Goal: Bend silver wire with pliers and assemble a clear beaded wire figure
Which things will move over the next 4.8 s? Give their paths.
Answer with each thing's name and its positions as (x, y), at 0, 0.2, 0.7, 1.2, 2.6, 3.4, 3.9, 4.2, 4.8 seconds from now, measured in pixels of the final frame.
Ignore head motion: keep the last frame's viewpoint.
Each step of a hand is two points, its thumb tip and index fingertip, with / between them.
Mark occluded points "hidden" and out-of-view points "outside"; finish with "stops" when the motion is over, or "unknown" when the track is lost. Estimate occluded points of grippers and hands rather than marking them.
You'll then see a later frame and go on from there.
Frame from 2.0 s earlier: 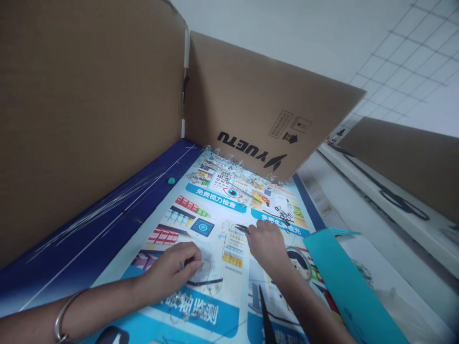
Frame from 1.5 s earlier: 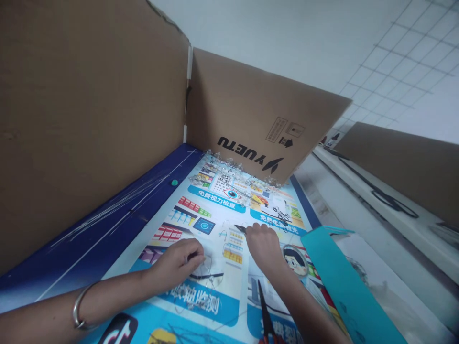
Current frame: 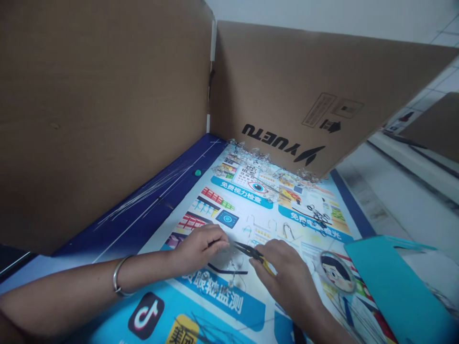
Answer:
yellow-handled needle-nose pliers: (254, 253) (249, 257) (256, 257) (246, 260) (250, 260) (251, 259) (259, 256) (264, 255) (257, 258)
clear beaded wire figure: (224, 267) (225, 270) (226, 264) (225, 269) (225, 274) (234, 275) (246, 287) (253, 285) (236, 272)
left hand: (228, 241)/(224, 251) (228, 245)/(225, 253) (221, 249)/(227, 244) (220, 256)/(227, 252) (217, 252)/(220, 260) (221, 276)/(224, 280) (236, 294)/(251, 290) (238, 309)/(260, 301) (223, 252)/(229, 247)
right hand: (255, 258)/(254, 254) (253, 261)/(251, 256) (258, 261)/(255, 254) (249, 266)/(248, 263) (248, 265)/(246, 262) (248, 263)/(246, 269) (254, 258)/(249, 260) (259, 256)/(257, 265) (256, 263)/(252, 258)

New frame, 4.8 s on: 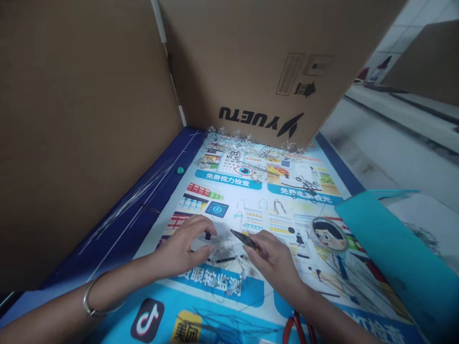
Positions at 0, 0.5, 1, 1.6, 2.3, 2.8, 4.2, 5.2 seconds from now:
yellow-handled needle-nose pliers: (248, 241) (242, 247) (242, 243) (240, 244) (238, 244) (234, 249) (234, 250) (239, 227)
clear beaded wire figure: (226, 261) (223, 265) (219, 258) (217, 257) (218, 259) (219, 264) (216, 262) (222, 240)
left hand: (211, 245)/(216, 238) (217, 253)/(220, 252) (221, 247)/(224, 241) (218, 241)/(211, 255) (216, 245)/(217, 244) (215, 255)/(216, 248) (213, 246)/(214, 250) (219, 215)/(219, 221)
right hand: (248, 247)/(244, 242) (244, 251)/(243, 247) (242, 248)/(241, 244) (240, 249)/(238, 244) (241, 251)/(237, 244) (240, 253)/(237, 249) (240, 253)/(238, 249) (243, 232)/(241, 229)

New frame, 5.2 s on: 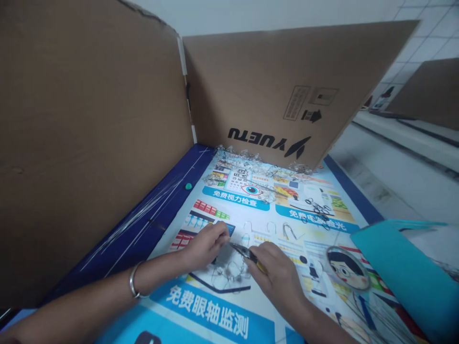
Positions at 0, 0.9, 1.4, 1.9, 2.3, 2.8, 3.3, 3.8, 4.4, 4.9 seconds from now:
yellow-handled needle-nose pliers: (246, 252) (244, 249) (244, 251) (245, 252) (247, 250) (249, 251) (250, 255) (248, 255) (247, 256) (245, 263)
clear beaded wire figure: (227, 267) (227, 264) (228, 268) (228, 269) (228, 267) (229, 268) (228, 270) (228, 271) (229, 273) (229, 278)
left hand: (226, 237)/(225, 244) (229, 235)/(223, 245) (230, 235)/(224, 246) (231, 238)/(224, 248) (230, 241)/(229, 248) (232, 245)/(228, 250) (229, 240)/(229, 244) (231, 243)/(231, 248) (232, 248)/(230, 255) (234, 250)/(231, 257)

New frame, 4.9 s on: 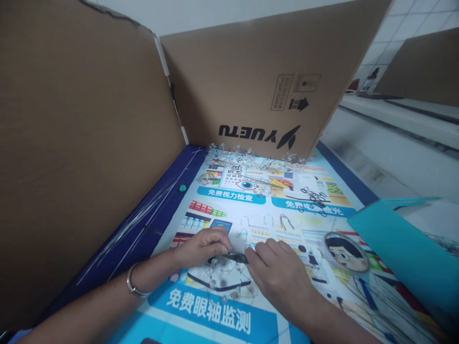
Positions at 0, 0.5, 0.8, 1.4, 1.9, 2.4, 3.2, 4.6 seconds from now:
yellow-handled needle-nose pliers: (242, 258) (254, 246) (247, 250) (244, 252) (241, 254) (239, 255) (246, 252) (243, 253)
left hand: (229, 246)/(227, 254) (225, 242)/(225, 247) (225, 246)/(226, 251) (221, 248)/(227, 252) stops
right hand: (253, 256)/(250, 256) (260, 249)/(259, 247) (255, 253)/(256, 253) (253, 254)/(254, 255) (251, 256)/(253, 259) (248, 258)/(250, 260) (252, 256)/(254, 255) (253, 257)/(254, 259)

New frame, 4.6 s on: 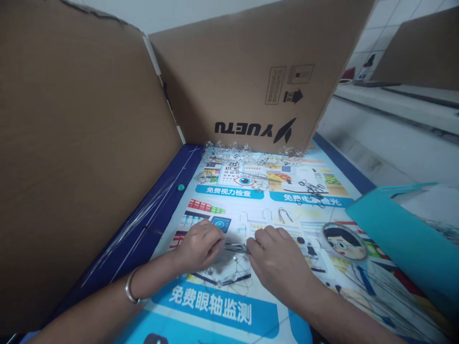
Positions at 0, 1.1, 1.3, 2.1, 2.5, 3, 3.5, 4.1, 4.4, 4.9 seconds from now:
yellow-handled needle-nose pliers: (242, 247) (242, 248) (243, 248) (244, 249) (244, 252) (245, 253) (244, 255) (257, 257) (255, 263) (258, 256)
clear beaded wire figure: (224, 266) (227, 266) (228, 267) (230, 268) (228, 270) (229, 270) (228, 272) (228, 271) (229, 274) (232, 273)
left hand: (219, 241)/(221, 247) (220, 247)/(224, 253) (220, 246)/(225, 252) (222, 252)/(227, 255) (223, 257)/(225, 260) (221, 258)/(225, 261) (220, 260)/(224, 264) (216, 251)/(221, 254) (216, 258)/(222, 258) (218, 258)/(223, 263)
right hand: (252, 251)/(253, 253) (256, 250)/(253, 252) (256, 250)/(255, 252) (259, 251)/(255, 251) (258, 254)/(254, 253) (259, 253)/(256, 255) (259, 255)/(253, 254) (264, 261)/(267, 261) (262, 267)/(266, 267) (266, 260)/(269, 262)

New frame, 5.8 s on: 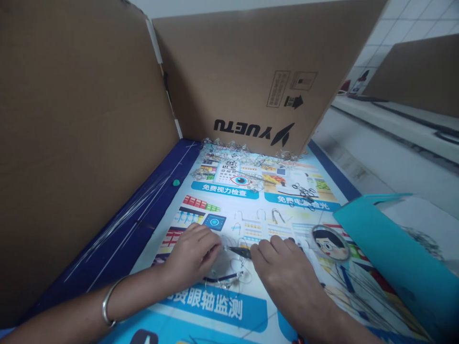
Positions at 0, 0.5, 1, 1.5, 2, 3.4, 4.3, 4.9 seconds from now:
yellow-handled needle-nose pliers: (246, 252) (245, 251) (245, 253) (243, 255) (240, 259) stops
clear beaded wire figure: (227, 267) (227, 266) (229, 268) (227, 272) (226, 277) (225, 272) stops
left hand: (218, 245)/(219, 251) (217, 244)/(222, 251) (224, 248)/(229, 253) (216, 243)/(219, 251) (215, 250)/(218, 260) (218, 256)/(224, 260) stops
right hand: (265, 258)/(257, 258) (262, 257)/(258, 260) (261, 257)/(256, 262) (259, 262)/(254, 264) (256, 264)/(250, 268) (250, 261)/(255, 265) (253, 259)/(255, 263) (252, 259)/(250, 259)

